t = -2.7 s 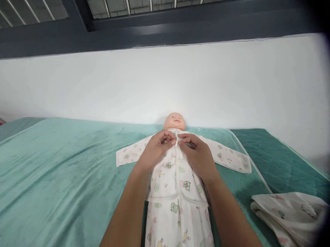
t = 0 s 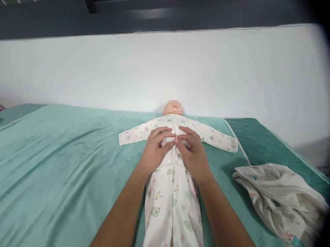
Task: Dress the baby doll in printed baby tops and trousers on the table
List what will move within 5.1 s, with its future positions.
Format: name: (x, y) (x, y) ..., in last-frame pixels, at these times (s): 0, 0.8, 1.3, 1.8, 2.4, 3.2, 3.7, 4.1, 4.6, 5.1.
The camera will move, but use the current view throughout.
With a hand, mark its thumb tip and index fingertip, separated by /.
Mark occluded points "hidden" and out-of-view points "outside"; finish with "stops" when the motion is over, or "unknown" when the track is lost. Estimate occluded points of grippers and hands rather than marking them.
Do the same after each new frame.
baby top with green and pink print: (174, 137) (200, 144) (192, 140) (197, 147) (202, 137) (144, 148) (145, 146) (149, 148) (147, 151) (200, 140)
left hand: (173, 142)/(177, 137) (132, 130)/(132, 131) (154, 128)/(152, 125) (142, 124)/(143, 126) (150, 125)/(156, 120) (144, 127)/(147, 125) (137, 128)/(142, 123) (134, 133)/(142, 125) (140, 130)/(143, 124) (139, 131)/(142, 120)
right hand: (177, 141)/(176, 141) (221, 135)/(216, 134) (188, 128)/(193, 125) (195, 128)/(194, 126) (181, 122)/(178, 116) (146, 128)/(145, 124) (148, 128)/(146, 126) (159, 118)/(156, 119) (149, 125)/(144, 124) (196, 130)/(196, 123)

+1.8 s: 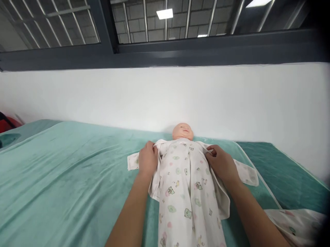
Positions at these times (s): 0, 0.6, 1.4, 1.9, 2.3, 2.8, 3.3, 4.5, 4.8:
baby doll with white cloth body: (184, 162) (184, 162) (181, 163) (184, 164) (193, 164) (186, 166) (186, 162) (183, 158) (180, 156)
baby top with green and pink print: (217, 180) (220, 168) (156, 175) (157, 174) (161, 175) (159, 178) (218, 173) (223, 180) (222, 180)
left hand: (154, 146)/(155, 148) (162, 149)/(168, 143) (156, 150)/(158, 147) (148, 150)/(154, 145) (145, 155)/(153, 147) (151, 153)/(154, 146) (150, 153)/(153, 142) (210, 155)/(209, 154) (213, 159)/(211, 157)
right hand: (210, 154)/(208, 151) (197, 150)/(193, 142) (158, 152)/(156, 146) (160, 152)/(158, 149) (172, 143)/(169, 143) (162, 149)/(156, 147) (212, 156)/(210, 147) (221, 153)/(220, 154) (223, 152)/(221, 155)

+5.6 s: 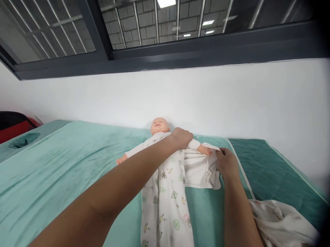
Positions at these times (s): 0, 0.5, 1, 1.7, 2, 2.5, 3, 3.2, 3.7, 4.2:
baby doll with white cloth body: (162, 150) (166, 152) (170, 156) stops
baby trousers with green and pink print: (165, 199) (165, 199) (161, 189) (160, 190) (160, 194) (158, 231) (160, 239) (161, 246) outside (162, 245)
left hand: (184, 145)/(187, 142) (195, 153)/(195, 150) (161, 146)/(163, 143) (162, 150)/(158, 153) (162, 151)/(157, 157) (155, 155)/(151, 167) (146, 177)/(148, 182) (145, 192)/(147, 192) (149, 224)/(147, 211) (151, 195)/(149, 189)
right hand: (217, 150)/(215, 150) (223, 149)/(223, 144) (176, 149)/(173, 143) (169, 157)/(172, 152) (166, 158)/(173, 161) (182, 168)/(187, 183) (178, 197)/(183, 189) (179, 199)/(187, 199) (186, 201)/(184, 193) (177, 198)/(181, 205)

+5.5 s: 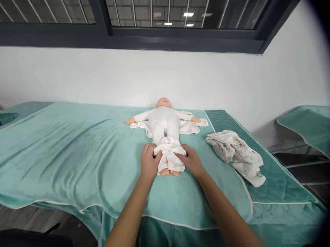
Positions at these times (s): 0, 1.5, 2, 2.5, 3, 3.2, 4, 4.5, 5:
baby doll with white cloth body: (164, 121) (164, 121) (164, 121) (164, 121) (164, 121) (164, 121) (166, 123) (134, 112) (103, 120)
baby trousers with green and pink print: (169, 155) hidden hidden (202, 203) (183, 192) (169, 173) (133, 159) stops

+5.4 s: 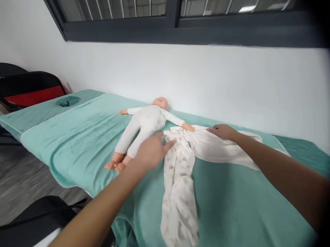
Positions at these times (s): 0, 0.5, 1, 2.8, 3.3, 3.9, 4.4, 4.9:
baby top with green and pink print: (219, 148) (287, 173) hidden outside stops
baby trousers with green and pink print: (179, 185) (239, 213) outside outside stops
white baby top with teal print: outside outside outside outside outside outside (283, 191) (257, 185)
left hand: (170, 139)/(162, 136) (254, 204)/(290, 201) (298, 189)/(292, 175) unknown
right hand: (207, 129)/(212, 133) (279, 149)/(261, 147) outside outside unknown

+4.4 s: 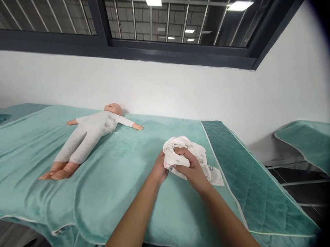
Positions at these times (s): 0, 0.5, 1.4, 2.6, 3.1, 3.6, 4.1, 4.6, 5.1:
white baby top with teal print: (185, 156) (179, 159) (178, 156) (153, 151) (163, 167) (163, 163) (162, 172) (159, 172) (162, 160)
white baby trousers with teal print: (199, 161) (216, 152) (224, 158) (232, 170) stops
left hand: (176, 153)/(177, 147) (160, 144)/(167, 141) (164, 147)/(163, 140) (132, 122)/(143, 115) (142, 127)/(151, 124) (121, 138)/(121, 142) (129, 147)/(123, 145) (151, 156)/(150, 149) (155, 142)/(151, 133)
right hand: (173, 163)/(174, 158) (225, 156)/(216, 140) (225, 160)/(229, 154) (197, 124)/(189, 120) (194, 133)/(186, 131) (222, 143)/(209, 145) (194, 143)/(189, 140) (164, 157)/(168, 151) (167, 144)/(171, 134)

